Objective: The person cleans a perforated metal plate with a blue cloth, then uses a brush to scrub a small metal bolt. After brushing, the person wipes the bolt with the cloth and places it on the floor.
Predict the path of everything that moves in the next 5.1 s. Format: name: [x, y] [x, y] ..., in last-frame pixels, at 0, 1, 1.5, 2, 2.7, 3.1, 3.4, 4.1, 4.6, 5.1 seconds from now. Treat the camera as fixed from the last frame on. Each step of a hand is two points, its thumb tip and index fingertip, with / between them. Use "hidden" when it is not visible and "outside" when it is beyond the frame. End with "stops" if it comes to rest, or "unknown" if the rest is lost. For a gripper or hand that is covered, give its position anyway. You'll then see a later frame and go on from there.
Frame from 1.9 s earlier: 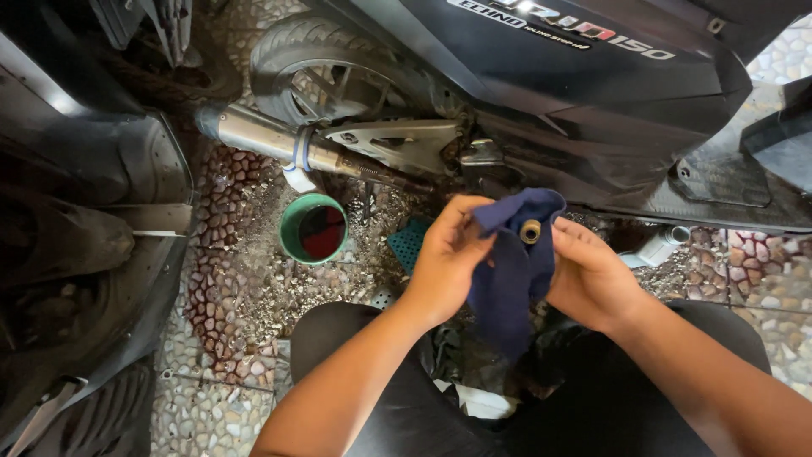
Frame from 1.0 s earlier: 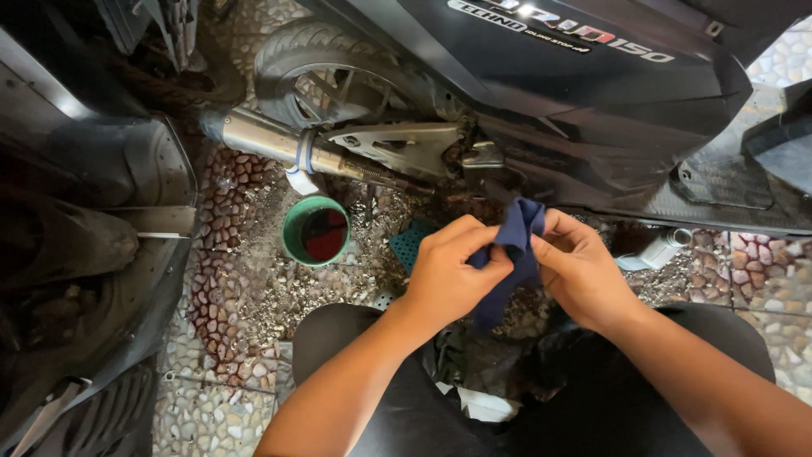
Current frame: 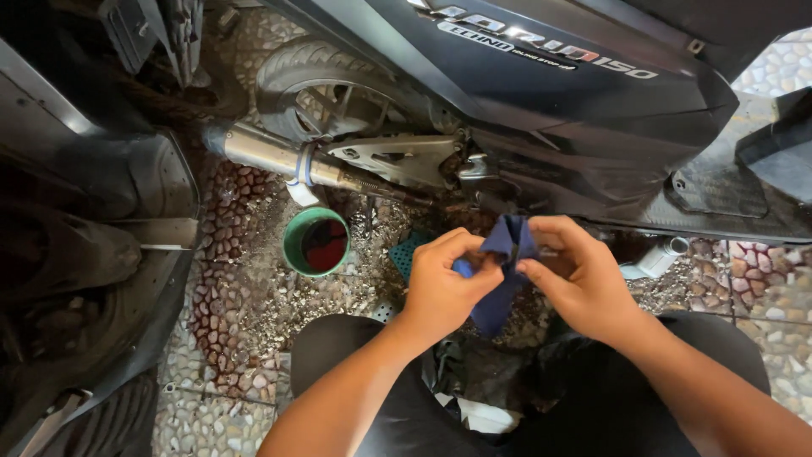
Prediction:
blue cloth: [504, 269] [502, 280] [511, 286] [499, 275] [501, 280] [490, 279] [486, 280] [500, 270] [512, 259] [505, 286]
small brass-coloured roller: hidden hidden hidden [505, 257] hidden hidden hidden [519, 243] [514, 247] [509, 251]
left hand: [498, 267]/[495, 255] [499, 265]/[498, 250] [506, 273]/[506, 258] [494, 268]/[498, 260] [495, 272]/[496, 260] [492, 272]/[495, 263] [493, 267]/[496, 259] [493, 240]/[500, 229] [502, 265]/[509, 253] [497, 256]/[503, 253]
right hand: [524, 264]/[521, 231] [524, 265]/[515, 242] [530, 271]/[523, 247] [525, 276]/[521, 258] [517, 279]/[524, 267] [519, 279]/[526, 264] [520, 278]/[518, 260] [531, 258]/[529, 226] [526, 276]/[538, 253] [527, 264]/[534, 244]

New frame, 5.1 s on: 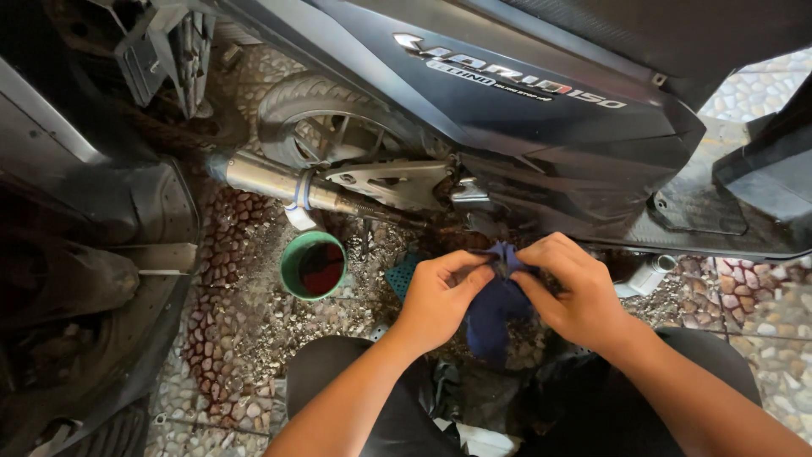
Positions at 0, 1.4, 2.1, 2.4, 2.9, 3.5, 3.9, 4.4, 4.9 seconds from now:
blue cloth: [497, 301] [497, 284] [489, 291] [488, 290] [503, 252] [515, 273] [505, 257] [508, 279] [490, 284]
small brass-coloured roller: [500, 267] hidden [496, 275] [499, 272] [509, 268] [498, 264] [508, 266] [507, 264] [483, 256]
left hand: [489, 272]/[495, 268] [492, 267]/[496, 261] [491, 271]/[487, 270] [480, 258]/[472, 241] [508, 287]/[504, 259] [492, 271]/[495, 251] [498, 279]/[498, 261] [499, 276]/[491, 270] [486, 267]/[478, 254]
right hand: [517, 279]/[522, 259] [511, 275]/[510, 248] [505, 291]/[494, 265] [508, 289]/[508, 259] [524, 281]/[531, 264] [545, 264]/[550, 247] [521, 283]/[528, 265] [529, 264]/[538, 251] [520, 274]/[509, 236]

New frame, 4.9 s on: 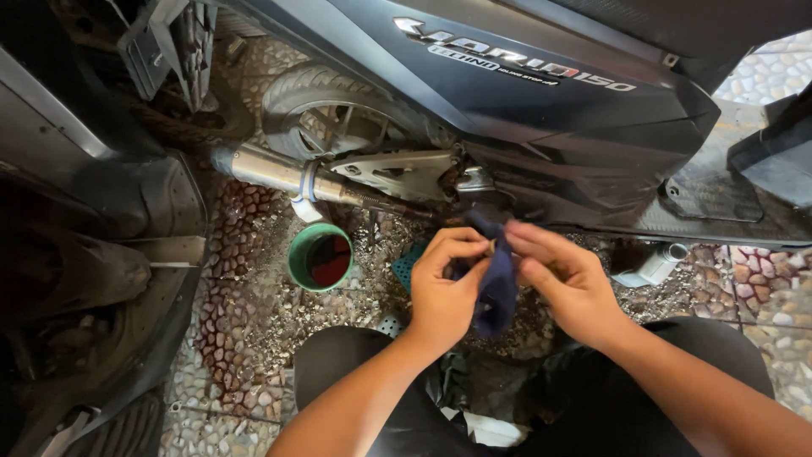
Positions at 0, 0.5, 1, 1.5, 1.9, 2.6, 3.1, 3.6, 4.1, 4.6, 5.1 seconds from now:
blue cloth: [496, 277] [502, 262] [527, 320] [529, 314] [521, 312] [526, 292] [511, 293] [500, 279] [507, 268] [510, 277] [527, 268]
small brass-coloured roller: [490, 248] [511, 263] [531, 278] hidden hidden hidden hidden hidden hidden [505, 263] [511, 265]
left hand: [492, 259]/[484, 246] [518, 269]/[480, 217] [523, 281]/[526, 267] [525, 290]/[526, 262] [507, 266]/[509, 258] [508, 271]/[496, 241] [495, 263]/[493, 254] [476, 242]/[477, 228] [509, 267]/[502, 239] [515, 280]/[507, 251] [500, 269]/[501, 255]
right hand: [526, 267]/[516, 228] [534, 251]/[521, 233] [549, 243]/[542, 241] [537, 258]/[549, 246] [525, 261]/[516, 243] [520, 259]/[514, 240] [517, 261]/[509, 246] [532, 247]/[502, 232] [532, 250]/[525, 246] [536, 248]/[524, 240] [515, 290]/[510, 241]

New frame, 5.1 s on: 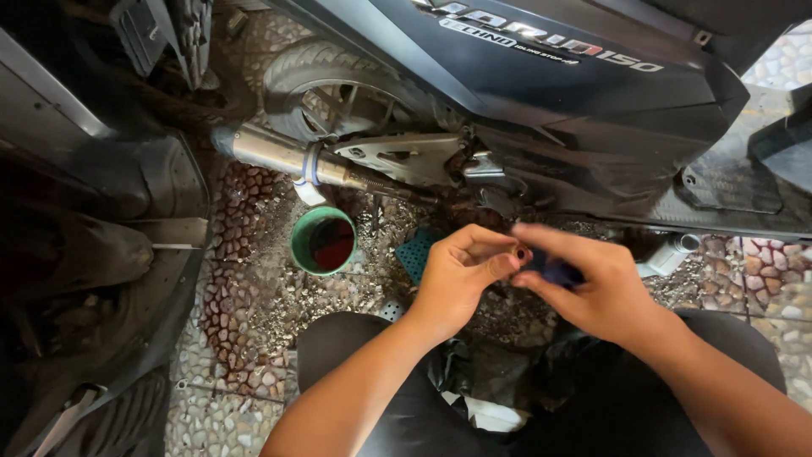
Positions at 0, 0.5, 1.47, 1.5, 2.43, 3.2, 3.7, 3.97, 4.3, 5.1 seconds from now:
blue cloth: [553, 269] [502, 261] [455, 278] [456, 276] [531, 273] stops
small brass-coloured roller: [521, 254] [514, 245] [516, 222] [515, 219] hidden hidden hidden hidden hidden hidden
left hand: [510, 258]/[512, 243] [505, 249]/[504, 238] [463, 213]/[476, 217] [454, 207]/[468, 216] [402, 206]/[414, 215] [420, 218]/[427, 222] [434, 212]/[441, 218] [436, 209]/[443, 216] [434, 209]/[439, 213] [428, 213]/[436, 218]
right hand: [525, 280]/[522, 229] [532, 255]/[531, 247] [518, 228]/[525, 213] [517, 225]/[525, 211] [511, 288]/[522, 274] [472, 279]/[479, 277] [456, 271]/[467, 270] [453, 263]/[466, 261] [459, 274]/[476, 271] [464, 270]/[484, 269]

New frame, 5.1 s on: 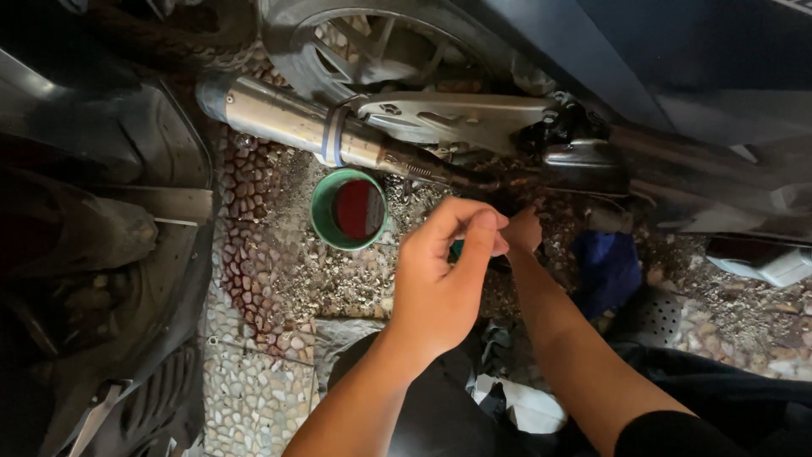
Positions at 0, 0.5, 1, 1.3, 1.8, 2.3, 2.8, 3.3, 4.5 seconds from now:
small grimy metal roller: hidden hidden hidden hidden hidden hidden [504, 276] [648, 287] [690, 343]
left hand: [490, 220]/[499, 223] [481, 216]/[489, 221] [469, 207]/[477, 215] [478, 203]/[482, 208] [497, 209]/[494, 206] [501, 217]/[497, 211] [518, 217]/[515, 207] [632, 315]/[641, 269] [628, 356]/[629, 322]
right hand: [501, 214]/[524, 213] [520, 217]/[520, 224] [516, 223]/[518, 226] [513, 231]/[514, 225] [517, 225]/[517, 214] [520, 225]/[529, 218] [508, 284]/[508, 276] [666, 314]/[677, 286] [678, 363]/[739, 336]

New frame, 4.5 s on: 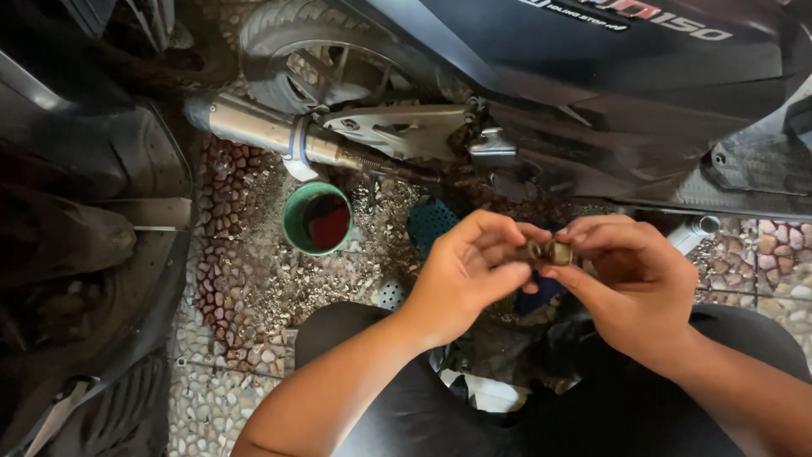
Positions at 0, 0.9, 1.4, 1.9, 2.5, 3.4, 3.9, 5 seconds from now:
small grimy metal roller: [557, 253] [494, 218] [467, 217] [459, 204] [500, 210] [500, 232] [505, 226] [500, 231]
dark-handled brush: hidden hidden hidden [516, 250] [671, 155] [657, 249] [628, 226] [662, 263]
left hand: [519, 268]/[516, 242] [490, 223]/[485, 212] [469, 230]/[465, 210] [451, 206]/[456, 191] [504, 226]/[504, 196] [501, 240]/[502, 215] stops
right hand: [558, 275]/[583, 242] [506, 239]/[521, 222] [492, 293]/[521, 257] [511, 255]/[519, 248] [703, 140]/[690, 135] [642, 245]/[674, 227] [591, 227]/[615, 204] [635, 251]/[672, 237]

